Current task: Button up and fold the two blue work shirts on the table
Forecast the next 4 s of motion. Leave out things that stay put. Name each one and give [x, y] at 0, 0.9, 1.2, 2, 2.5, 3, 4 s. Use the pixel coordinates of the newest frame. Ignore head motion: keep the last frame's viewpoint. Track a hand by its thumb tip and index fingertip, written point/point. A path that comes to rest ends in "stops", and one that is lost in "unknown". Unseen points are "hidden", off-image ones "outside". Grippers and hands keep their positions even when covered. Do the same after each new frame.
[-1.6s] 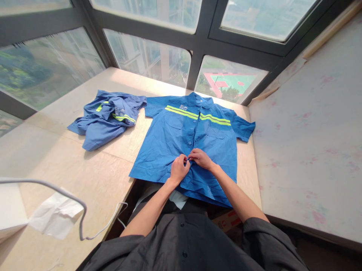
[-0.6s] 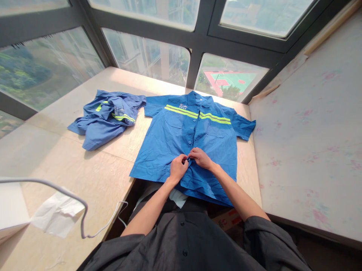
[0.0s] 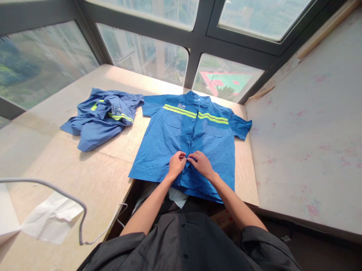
left hand: [185, 159]/[187, 156] [184, 166]/[185, 158] [179, 173]/[176, 160] [168, 163]/[162, 152] [168, 163]/[164, 151] [185, 144]/[186, 142] [190, 142]/[191, 143]
right hand: [188, 158]/[188, 158] [192, 160]/[191, 154] [201, 166]/[204, 155] [189, 149]/[190, 138] [184, 144]/[182, 135] [198, 143]/[191, 142] [197, 144]/[193, 146]

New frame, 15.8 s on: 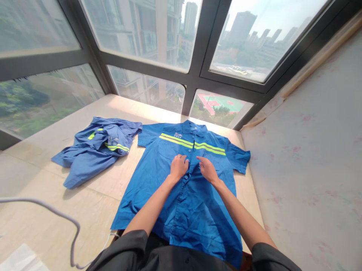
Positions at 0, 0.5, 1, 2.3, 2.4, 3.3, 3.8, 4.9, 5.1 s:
bright blue work shirt with yellow reflective stripes: [186, 178] [186, 177] [186, 166] [186, 174] [186, 173] [187, 176] stops
left hand: [187, 160]/[186, 157] [192, 152]/[187, 152] [193, 147]/[190, 146] [188, 154]/[187, 155] [188, 153]/[187, 154] [187, 161]/[188, 161] [187, 159]/[189, 160] [191, 162]/[190, 161] [190, 162]/[190, 160]
right hand: [201, 163]/[195, 157] [194, 145]/[193, 141] [199, 140]/[199, 137] [197, 166]/[187, 164] [197, 166]/[189, 166] [194, 162]/[190, 162] [193, 160]/[190, 161] stops

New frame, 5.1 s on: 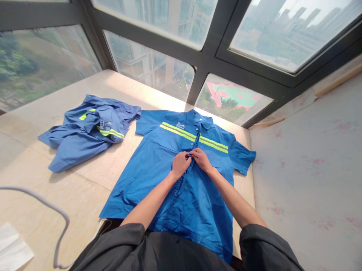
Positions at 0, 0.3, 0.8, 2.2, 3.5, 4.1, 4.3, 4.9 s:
left hand: [189, 158]/[189, 155] [189, 158]/[189, 152] [188, 157]/[187, 150] [188, 157]/[189, 154] [187, 155]/[187, 152] [191, 151]/[188, 154] [190, 152]/[188, 154] [183, 167]/[186, 160]
right hand: [192, 154]/[187, 154] [191, 154]/[186, 154] [190, 154]/[186, 154] [191, 155]/[188, 154] [190, 156]/[188, 158] [189, 157]/[189, 162] [189, 158]/[188, 160] [189, 155]/[190, 154]

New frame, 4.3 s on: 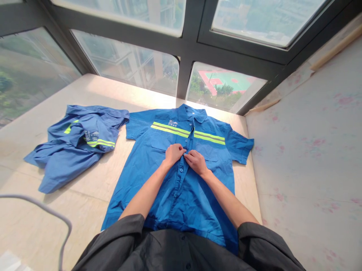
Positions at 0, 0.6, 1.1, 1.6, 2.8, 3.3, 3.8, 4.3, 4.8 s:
left hand: [185, 150]/[183, 152] [180, 167]/[182, 159] [183, 154]/[180, 148] [184, 140]/[185, 142] [187, 134]/[188, 134] [186, 133]/[187, 134] [188, 139]/[187, 136] stops
right hand: [185, 156]/[184, 159] [185, 153]/[186, 152] [191, 142]/[184, 135] [190, 137]/[188, 139] [190, 136]/[187, 136] stops

